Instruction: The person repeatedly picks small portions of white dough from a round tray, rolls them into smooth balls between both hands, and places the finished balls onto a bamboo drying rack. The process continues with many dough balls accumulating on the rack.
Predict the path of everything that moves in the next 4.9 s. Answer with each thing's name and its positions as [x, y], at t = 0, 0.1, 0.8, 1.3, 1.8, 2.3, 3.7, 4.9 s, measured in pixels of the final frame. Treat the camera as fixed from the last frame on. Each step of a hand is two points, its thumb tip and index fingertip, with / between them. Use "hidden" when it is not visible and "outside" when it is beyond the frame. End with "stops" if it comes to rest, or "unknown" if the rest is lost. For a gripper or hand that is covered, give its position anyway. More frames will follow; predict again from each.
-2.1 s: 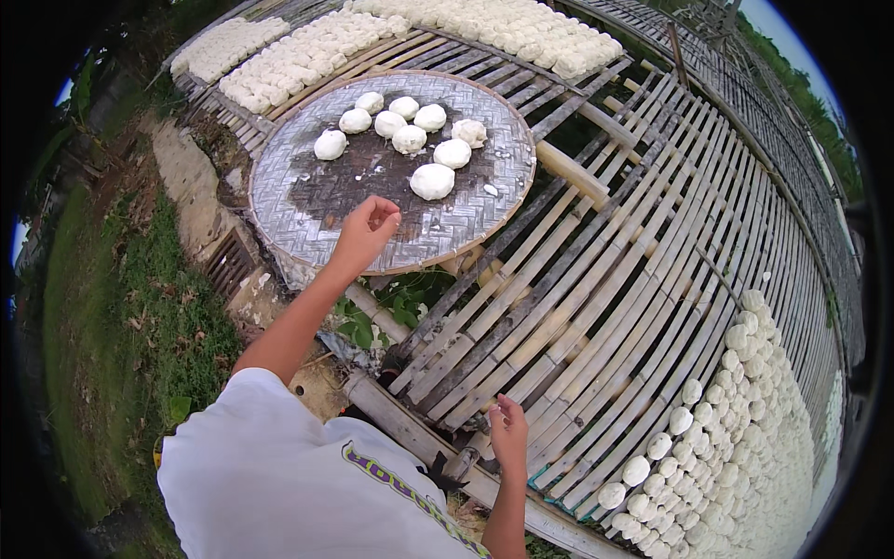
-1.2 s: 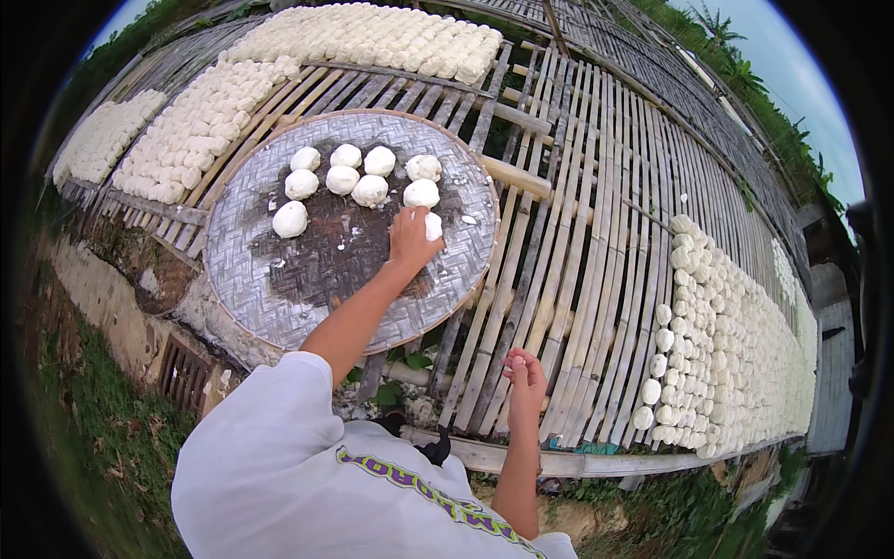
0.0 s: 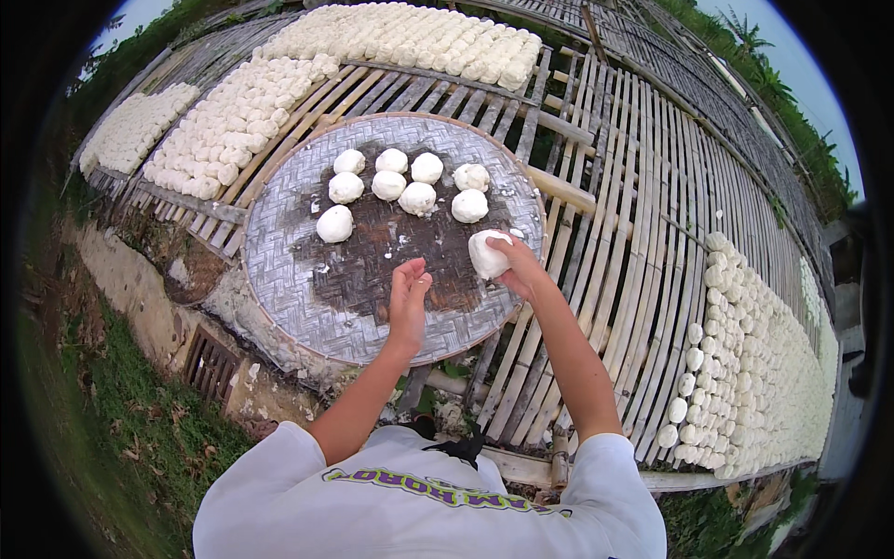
white dough ball: [489, 253] [499, 251] [522, 345] [554, 383] [583, 382] [588, 381] [594, 424] [645, 432]
left hand: [424, 274]/[424, 262] [445, 266]/[448, 253] [489, 294]/[529, 293] [537, 316]/[579, 319] [570, 314]/[590, 312] [570, 314]/[591, 312] [583, 352]/[617, 365] [651, 421]/[644, 417]
right hand: [491, 237]/[484, 233] [516, 237]/[496, 232] [582, 350]/[569, 309] [599, 379]/[586, 337] [632, 369]/[606, 335] [628, 369]/[608, 344] [624, 437]/[630, 398] [649, 436]/[643, 425]

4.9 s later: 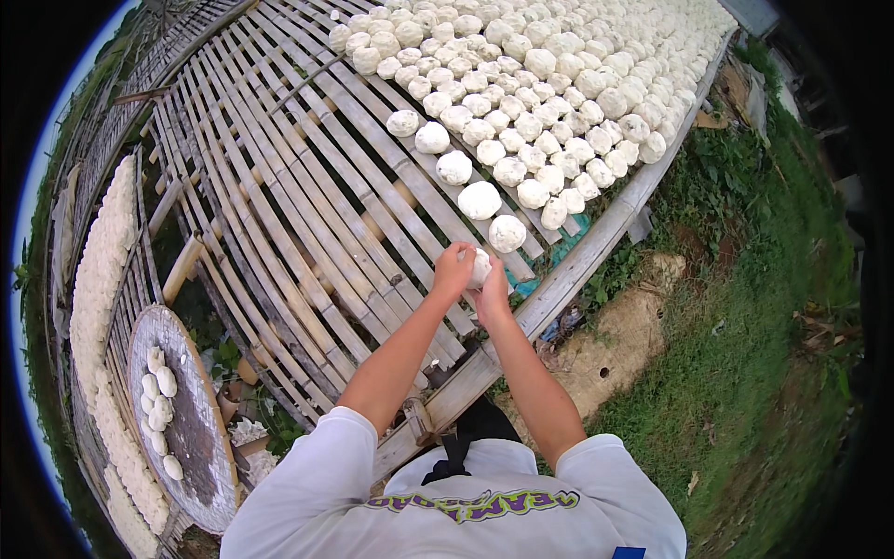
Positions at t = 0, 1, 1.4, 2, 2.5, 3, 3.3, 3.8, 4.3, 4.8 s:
white dough ball: [172, 467] [172, 467] [178, 452] [173, 468] [224, 451] [239, 433] [252, 429] [344, 350] [431, 270] [439, 236]
left hand: [471, 248]/[468, 248] [205, 442]/[208, 434] [181, 440]/[172, 450] [160, 462]/[164, 442] [191, 424]/[205, 398] [203, 404]/[225, 386] [214, 394]/[239, 368] [292, 320]/[316, 302] [418, 253]/[426, 252] [413, 234]/[414, 235]
right hand: [494, 257]/[477, 254] [410, 316]/[421, 286] [353, 366]/[362, 355] [196, 448]/[189, 425] [217, 433]/[210, 411] [229, 405]/[222, 388] [263, 404]/[255, 366] [367, 310]/[350, 295] [444, 265]/[443, 257] [439, 255]/[449, 225]

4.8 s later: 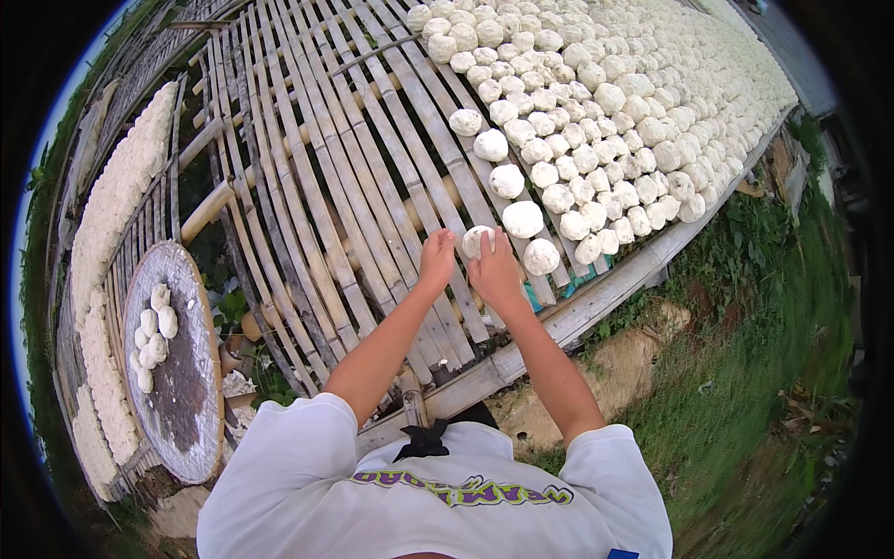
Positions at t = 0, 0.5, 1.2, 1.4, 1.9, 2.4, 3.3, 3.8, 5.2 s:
white dough ball: [168, 321] [168, 321] [173, 306] [162, 325] [229, 363] [240, 383] [250, 401] [248, 412] [297, 372]
left hand: [451, 233]/[450, 234] [224, 351]/[234, 342] [183, 296]/[165, 302] [150, 323]/[160, 301] [204, 345]/[231, 328] [195, 363]/[224, 336] [213, 382]/[239, 361] [210, 383]/[236, 359] [258, 346]/[291, 332]
right hand: [473, 260]/[488, 234] [430, 320]/[441, 286] [415, 387]/[431, 368] [359, 379]/[372, 357] [214, 326]/[217, 326] [246, 357]/[236, 344] [267, 389]/[258, 369] [260, 395]/[260, 371] [319, 356]/[309, 335]

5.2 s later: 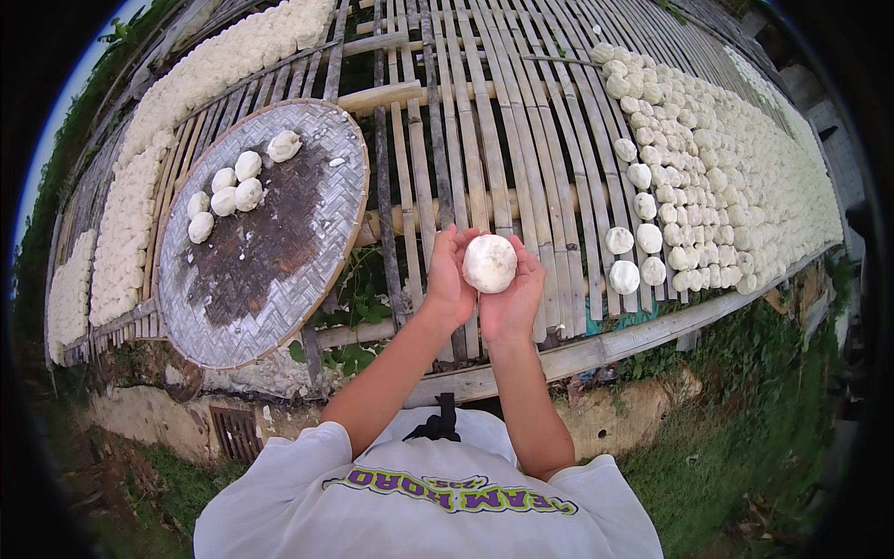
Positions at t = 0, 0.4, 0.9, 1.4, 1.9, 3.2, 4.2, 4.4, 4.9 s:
white dough ball: [489, 264] [567, 262] [598, 243] [608, 209] stops
white dough ball: [247, 194] [247, 194] [247, 194] [247, 194] [247, 194] [264, 194] [407, 268] [418, 260] [547, 268]
left hand: [450, 223]/[486, 228] [563, 237]/[564, 225] [587, 216]/[588, 230] [601, 189]/[596, 196] [359, 229]/[374, 224] [284, 196]/[276, 181] [344, 206]/[395, 186] [365, 233]/[416, 209] [494, 205]/[558, 198]
right hand: [528, 256]/[508, 238] [601, 260]/[570, 248] [612, 225]/[601, 230] [616, 207]/[620, 205] [564, 239]/[569, 222] [506, 313]/[507, 308] [445, 222]/[418, 212] [484, 249]/[464, 220] [596, 269]/[572, 223]

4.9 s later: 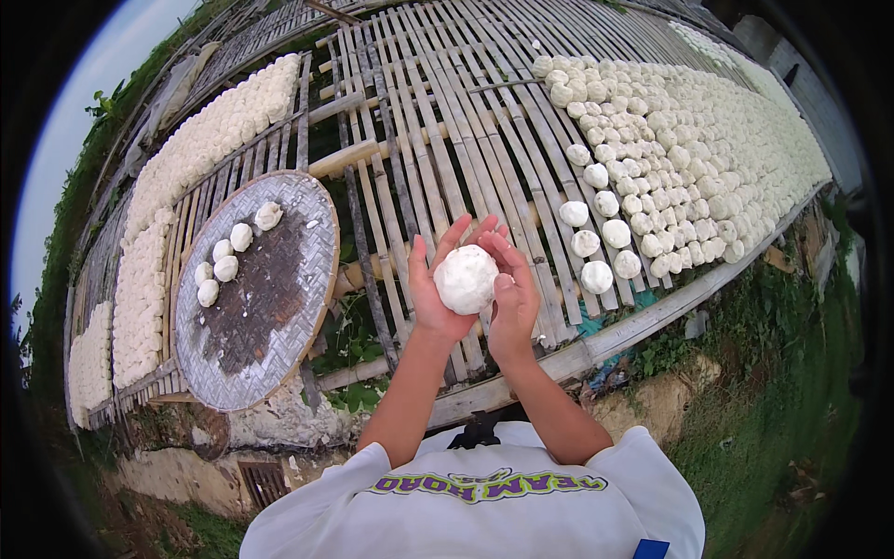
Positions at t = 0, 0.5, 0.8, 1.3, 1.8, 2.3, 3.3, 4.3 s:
white dough ball: [465, 279] [579, 236] [556, 222] [568, 199] [562, 188] stops
white dough ball: [208, 292] [208, 292] [208, 292] [208, 292] [208, 292] [208, 292] [210, 297] [401, 275]
left hand: [418, 238]/[476, 218] [545, 179]/[580, 195] [521, 206]/[549, 210] [550, 180]/[565, 195] [506, 203]/[511, 210] [299, 305]/[308, 301] [205, 287]/[204, 290] [340, 288]/[354, 263]
right hand: [509, 270]/[490, 236] [599, 220]/[589, 202] [575, 227]/[586, 206] [580, 176]/[570, 188] [563, 190]/[568, 176] [543, 234]/[545, 222] [508, 325]/[510, 324] [429, 245]/[409, 244]

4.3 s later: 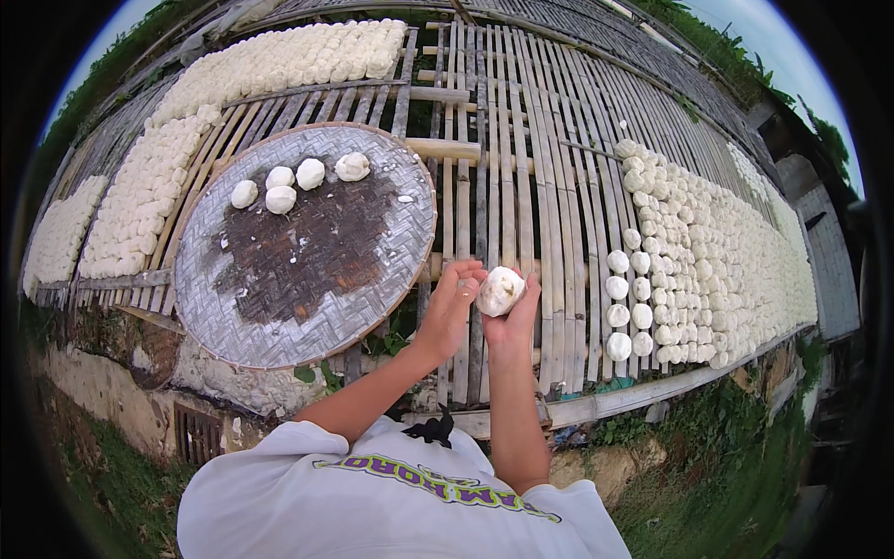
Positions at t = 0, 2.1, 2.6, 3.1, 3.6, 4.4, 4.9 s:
white dough ball: [500, 291] [506, 308] [506, 311] [507, 312] [537, 297] [633, 287] [615, 257]
left hand: [473, 284]/[479, 264] [478, 246]/[505, 249] [478, 269]/[523, 290] [471, 262]/[512, 277] [506, 246]/[536, 259] [610, 239]/[622, 243] [604, 239]/[605, 242]
right hand: [533, 273]/[513, 265] [541, 286]/[514, 264] [527, 273]/[501, 282] [548, 296]/[509, 274] [583, 299]/[551, 266] [658, 286]/[638, 263] [639, 252]/[613, 250]

